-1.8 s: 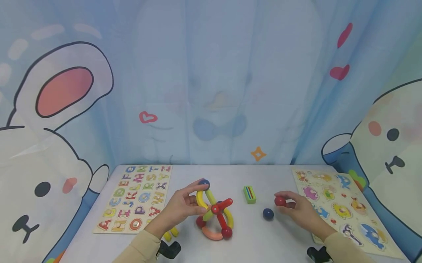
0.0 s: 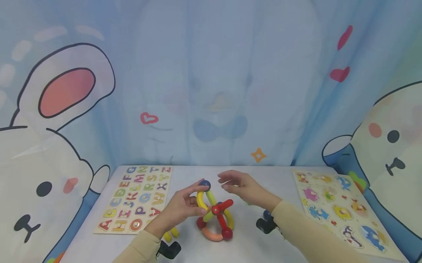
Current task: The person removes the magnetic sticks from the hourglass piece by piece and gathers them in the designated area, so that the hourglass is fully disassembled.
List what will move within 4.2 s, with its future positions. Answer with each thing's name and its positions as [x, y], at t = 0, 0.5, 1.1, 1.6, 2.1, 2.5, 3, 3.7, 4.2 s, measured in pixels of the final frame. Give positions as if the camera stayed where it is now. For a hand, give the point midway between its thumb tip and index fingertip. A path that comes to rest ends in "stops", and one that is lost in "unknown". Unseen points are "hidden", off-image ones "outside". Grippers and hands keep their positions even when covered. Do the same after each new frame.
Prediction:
yellow curved magnetic stick: [200, 200] [200, 200] [200, 200] [199, 199] [198, 199] [191, 200] [185, 203] [184, 204] [189, 210]
left hand: [220, 197] [219, 196] [218, 196] [217, 196] [216, 195] [210, 195] [203, 199] [201, 201] [199, 207]
right hand: [232, 181] [220, 183] stops

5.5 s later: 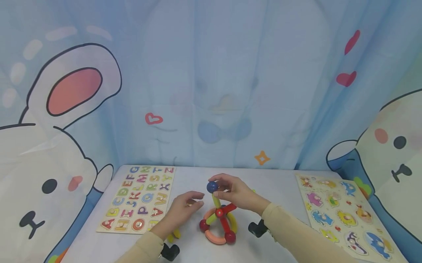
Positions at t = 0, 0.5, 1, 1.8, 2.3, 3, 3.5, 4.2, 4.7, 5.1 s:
blue magnetic ball: [212, 187] [214, 187] [214, 186] [271, 188] [292, 213] [292, 214] [293, 214] [297, 211] stops
red magnetic stick: [230, 208] [230, 208] [230, 208] [230, 208] [230, 208] [230, 208] [230, 208] [230, 208] [229, 206] [242, 213]
left hand: [215, 197] [231, 200] [232, 200] [231, 201] [234, 211] stops
right hand: [223, 187] [224, 186] [225, 185] [277, 186] [298, 211] [299, 212] [300, 212] [258, 202] [238, 203] [250, 204]

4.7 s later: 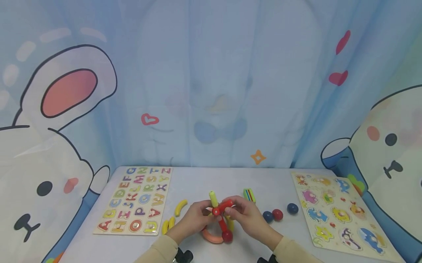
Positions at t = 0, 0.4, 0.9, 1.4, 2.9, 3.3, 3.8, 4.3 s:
red magnetic stick: [226, 205] [238, 211] [267, 238] stops
red magnetic stick: [216, 211] [216, 211] [216, 211] [216, 211] [219, 208] [251, 211] [276, 237] [275, 240]
right hand: [234, 202] [246, 202] [271, 236] [272, 237] [228, 207] [257, 209] [281, 237] [282, 237]

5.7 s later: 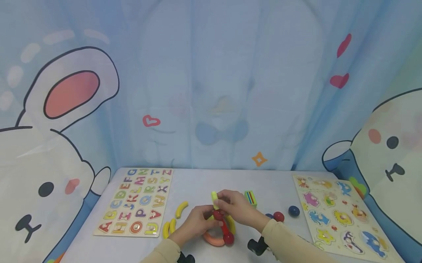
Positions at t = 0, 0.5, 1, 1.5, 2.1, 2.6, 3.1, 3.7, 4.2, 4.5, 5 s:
light green magnetic stick: [215, 199] [249, 207] [288, 241] [283, 241] [284, 244] stops
red magnetic ball: [218, 215] [218, 215] [218, 215] [218, 215] [218, 215] [221, 215] [220, 214] [220, 214] [239, 207] [285, 213] [292, 222]
right hand: [225, 198] [255, 204] [291, 238] [289, 239] [272, 222] [229, 214] [227, 214] [228, 213] [246, 202] [288, 210] [298, 220]

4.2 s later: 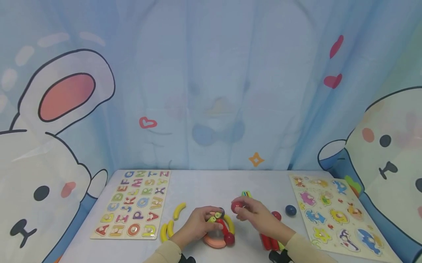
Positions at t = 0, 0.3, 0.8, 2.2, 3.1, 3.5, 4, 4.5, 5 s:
red magnetic ball: [236, 207] [282, 212] [289, 222] hidden [287, 221] stops
red magnetic stick: [224, 227] [224, 227] [224, 227] [224, 227] [225, 226] [229, 224] [258, 219] [291, 241] [287, 241]
right hand: [244, 202] [285, 209] [295, 219] [272, 218] [236, 225] [238, 223] [266, 216] [296, 239] [292, 239]

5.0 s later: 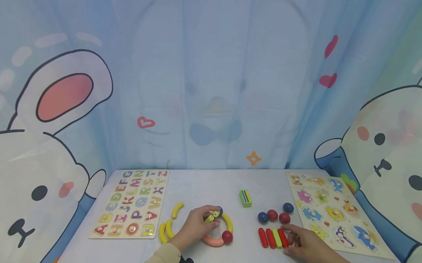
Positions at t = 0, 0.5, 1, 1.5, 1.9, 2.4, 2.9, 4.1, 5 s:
light green magnetic stick: [216, 214] [216, 214] [216, 214] [216, 214] [216, 215] [216, 215] [218, 217] [225, 212] [293, 227]
left hand: [232, 214] [232, 214] [230, 214] [230, 215] [230, 215] [229, 214] [228, 216] [223, 219] [224, 219]
right hand: [289, 236] [272, 223] [232, 211] [231, 211] [232, 212] [232, 213] [229, 217] [233, 212] [296, 224]

